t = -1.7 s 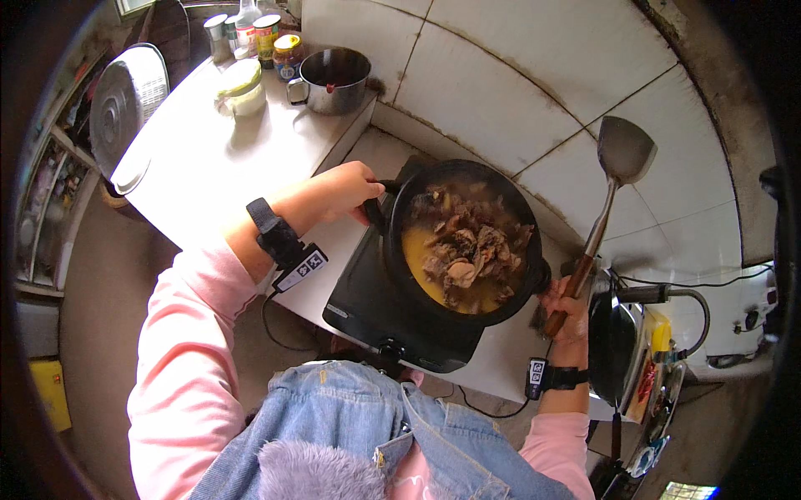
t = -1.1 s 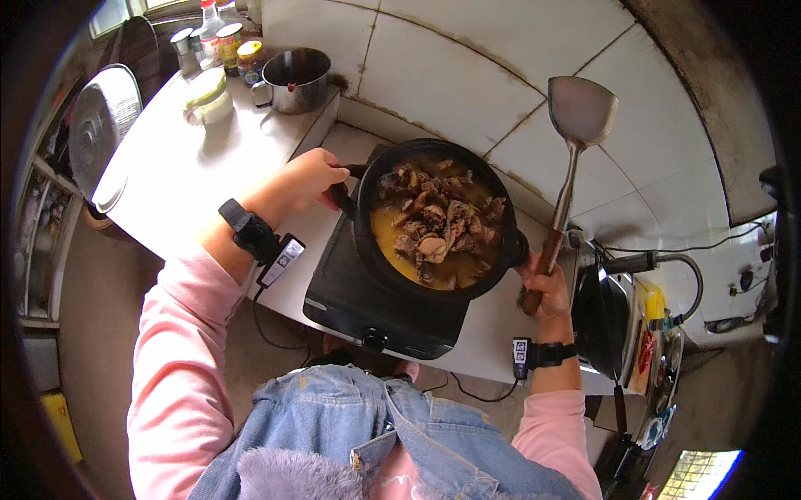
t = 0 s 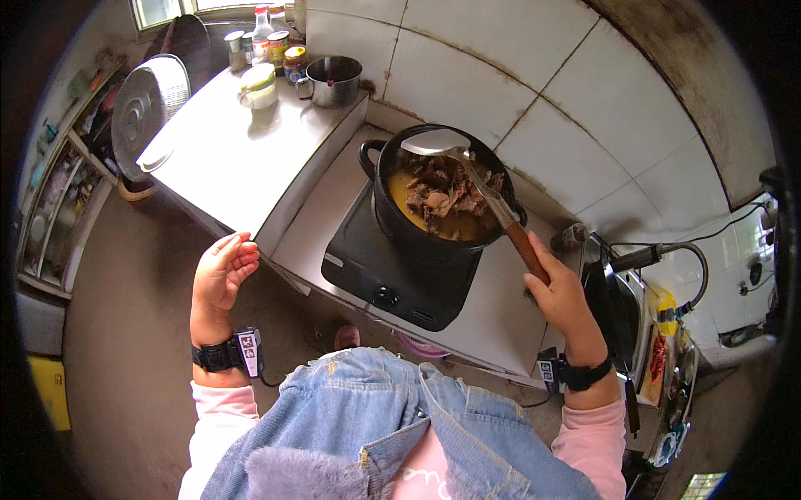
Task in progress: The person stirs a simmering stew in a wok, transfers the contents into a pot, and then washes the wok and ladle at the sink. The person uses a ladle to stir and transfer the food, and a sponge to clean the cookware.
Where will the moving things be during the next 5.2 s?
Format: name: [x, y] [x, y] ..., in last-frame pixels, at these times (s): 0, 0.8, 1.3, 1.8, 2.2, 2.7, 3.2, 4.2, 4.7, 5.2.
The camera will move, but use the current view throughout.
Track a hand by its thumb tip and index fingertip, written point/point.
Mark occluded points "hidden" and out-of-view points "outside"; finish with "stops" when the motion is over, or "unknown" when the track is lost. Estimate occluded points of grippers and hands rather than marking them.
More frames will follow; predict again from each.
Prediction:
metal spatula with wooden handle: [491, 196] [510, 193] [514, 206] [528, 255] [535, 264] [534, 253] [509, 251] [502, 214] [489, 230] [549, 253]
left hand: [235, 237]/[246, 234] [217, 290]/[227, 281] unknown
right hand: [529, 278]/[535, 233] [553, 273]/[556, 229] [564, 287]/[562, 242] [564, 337]/[568, 297] [570, 344]/[574, 304] [566, 335]/[574, 292] [546, 331]/[551, 287] [541, 297]/[545, 253] [521, 307]/[526, 262] [578, 335]/[581, 297]

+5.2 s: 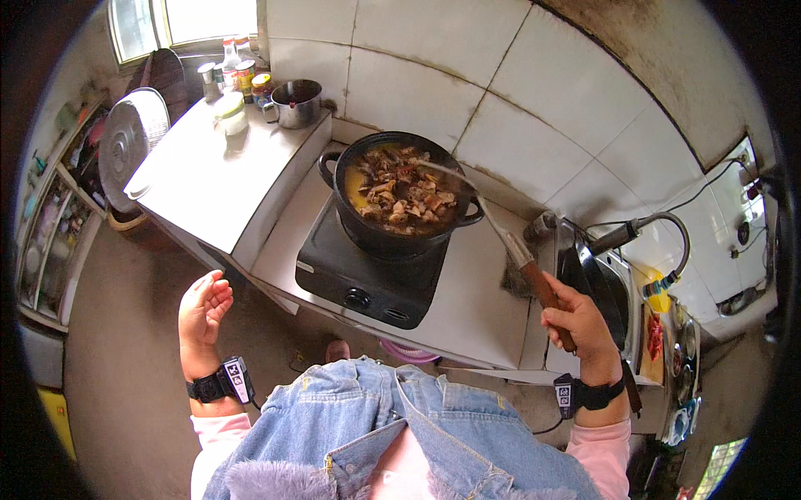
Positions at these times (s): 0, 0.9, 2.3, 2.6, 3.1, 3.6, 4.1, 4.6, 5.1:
metal spatula with wooden handle: [506, 235] [494, 233] [476, 223] [468, 218] [477, 208] [480, 256] [503, 254] [567, 266] [569, 346]
left hand: [208, 278]/[216, 273] [220, 269]/[229, 264] [227, 263]/[235, 259] [218, 273]/[226, 268] [218, 272]/[227, 266] [234, 264]/[243, 260] [231, 270]/[240, 265] [257, 287]/[265, 283] [358, 279]/[366, 280]
right hand: [547, 312]/[546, 275] [519, 302]/[522, 266] [510, 295]/[514, 252] [505, 290]/[508, 248] [507, 277]/[508, 241] [526, 335]/[526, 293] [532, 333]/[530, 295] [582, 336]/[554, 313] [567, 433]/[552, 409]

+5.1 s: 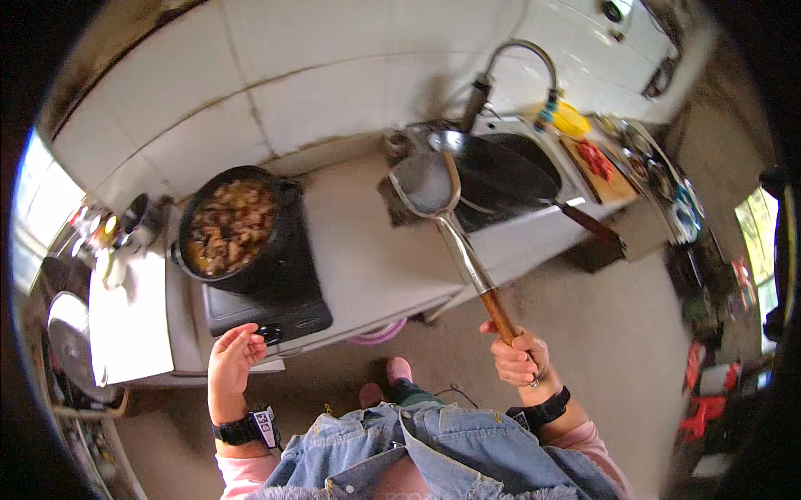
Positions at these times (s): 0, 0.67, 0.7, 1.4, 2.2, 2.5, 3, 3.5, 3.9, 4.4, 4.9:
metal spatula with wooden handle: [466, 252] [663, 302] [664, 300] [629, 209] [582, 179] [556, 182] [537, 172] [525, 165] stops
black wok with wooden handle: [494, 172] [494, 172] [494, 172] [494, 172] [508, 186] [504, 183] [503, 179] stops
metal faucet lever: hidden hidden hidden hidden [498, 120] [498, 120] [498, 120] [498, 120] [500, 121] [512, 115] [519, 112]
left hand: [243, 332]/[252, 327] [507, 281]/[506, 287] [525, 278]/[523, 285] [562, 245]/[553, 256] [578, 250]/[571, 251] [576, 258]/[568, 261] [579, 258]/[562, 259] stops
right hand: [519, 341]/[483, 327] [660, 359]/[650, 344] [664, 354]/[654, 341] [636, 245]/[623, 241] [582, 199]/[567, 185] [562, 192]/[545, 183] [546, 171]/[533, 169] [528, 151]/[517, 148] [478, 132]/[479, 137] [475, 111]/[476, 118] [514, 199]/[507, 208]

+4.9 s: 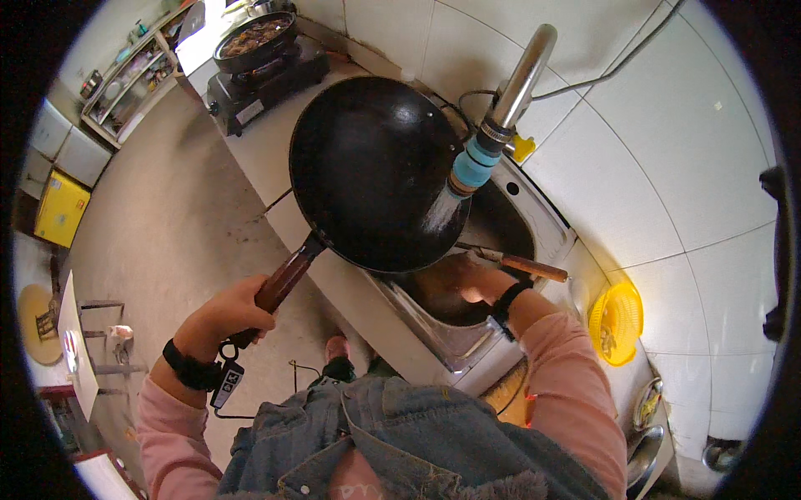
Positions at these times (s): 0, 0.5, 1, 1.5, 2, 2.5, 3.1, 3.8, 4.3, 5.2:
black wok with wooden handle: [380, 175] [376, 181] [371, 179] [368, 175] [368, 171] [362, 164] [358, 171] [376, 217] [369, 210] [263, 220]
yellow-brown sponge: [448, 275] [482, 245] [417, 221] [348, 219] [359, 222] [325, 162] [412, 238] [454, 233] [385, 253] [344, 273]
left hand: [273, 326]/[276, 301] [275, 324]/[277, 301] [277, 321]/[277, 299] [276, 321]/[279, 299] [277, 317]/[278, 296] [264, 315]/[266, 293] [269, 300]/[286, 288] [251, 354]/[252, 331] [208, 347]/[226, 316] [191, 344]/[219, 326]
right hand: [466, 284]/[454, 281] [483, 241]/[482, 223] [430, 236]/[412, 217] [342, 233]/[336, 230] [361, 246]/[348, 233] [325, 197]/[309, 168] [417, 251]/[405, 230] [432, 240]/[432, 229] [379, 273]/[361, 250] [351, 299]/[330, 275]

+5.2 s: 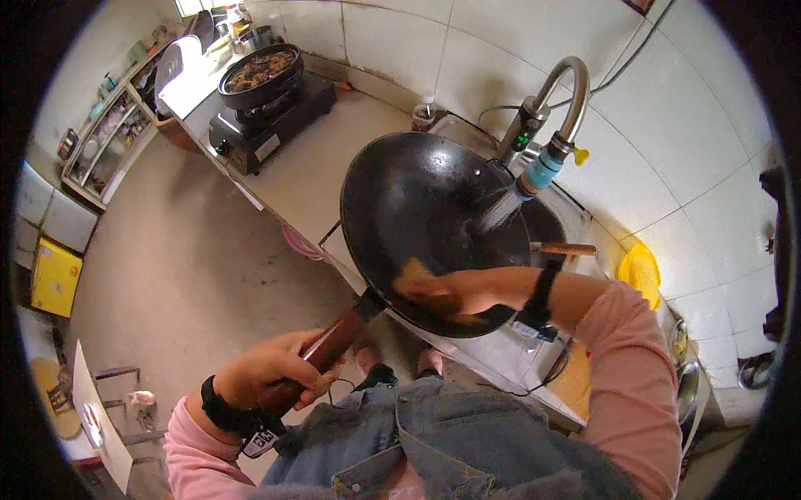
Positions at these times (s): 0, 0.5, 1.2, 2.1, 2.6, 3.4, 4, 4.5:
black wok with wooden handle: [434, 234] [413, 233] [402, 233] [402, 236] [408, 239] [414, 236] [439, 238] [516, 233]
yellow-brown sponge: [423, 286] [463, 269] [452, 209] [412, 163] [434, 302] [355, 202] [447, 288] [477, 256]
left hand: [322, 385]/[340, 359] [314, 390]/[336, 366] [313, 391]/[320, 374] [320, 401]/[327, 376] [318, 402]/[333, 373] [320, 402]/[342, 361] [318, 371]/[339, 346] [417, 363]/[410, 346]
right hand: [433, 308]/[406, 291] [464, 281]/[447, 274] [443, 233]/[418, 222] [382, 173]/[396, 168] [461, 315]/[431, 313] [374, 244]/[347, 203] [459, 313]/[433, 307] [487, 272]/[465, 265]

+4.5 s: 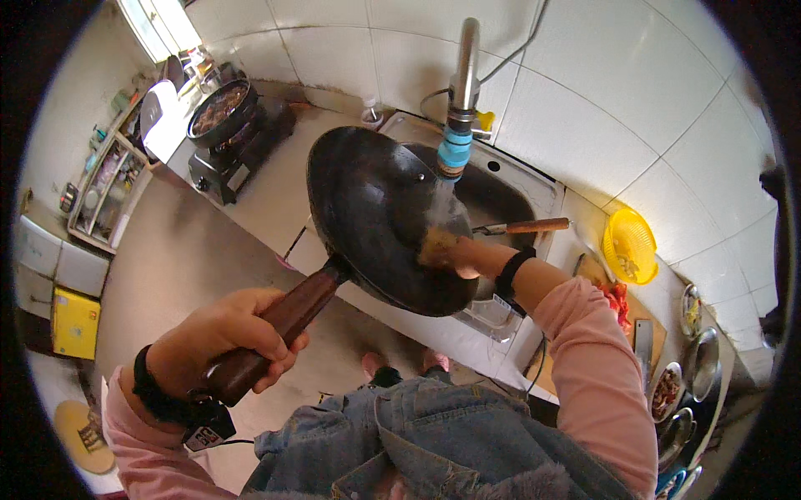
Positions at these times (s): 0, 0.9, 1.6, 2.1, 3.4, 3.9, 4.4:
black wok with wooden handle: [390, 221] [460, 211] [437, 226] [403, 235] [358, 237] [385, 237] [405, 232]
yellow-brown sponge: [441, 249] [449, 193] [459, 213] [451, 258] [365, 304] [420, 231] [460, 269]
left hand: [283, 353]/[296, 340] [356, 384]/[338, 339] [316, 407]/[318, 355] [289, 409]/[297, 368] [267, 395]/[292, 355] [292, 408]/[302, 364] [291, 388]/[304, 353]
right hand: [452, 263]/[430, 259] [437, 210]/[435, 194] [449, 223]/[437, 209] [452, 269]/[431, 260] [398, 317]/[355, 302] [416, 246]/[400, 225] [471, 287]/[450, 283]

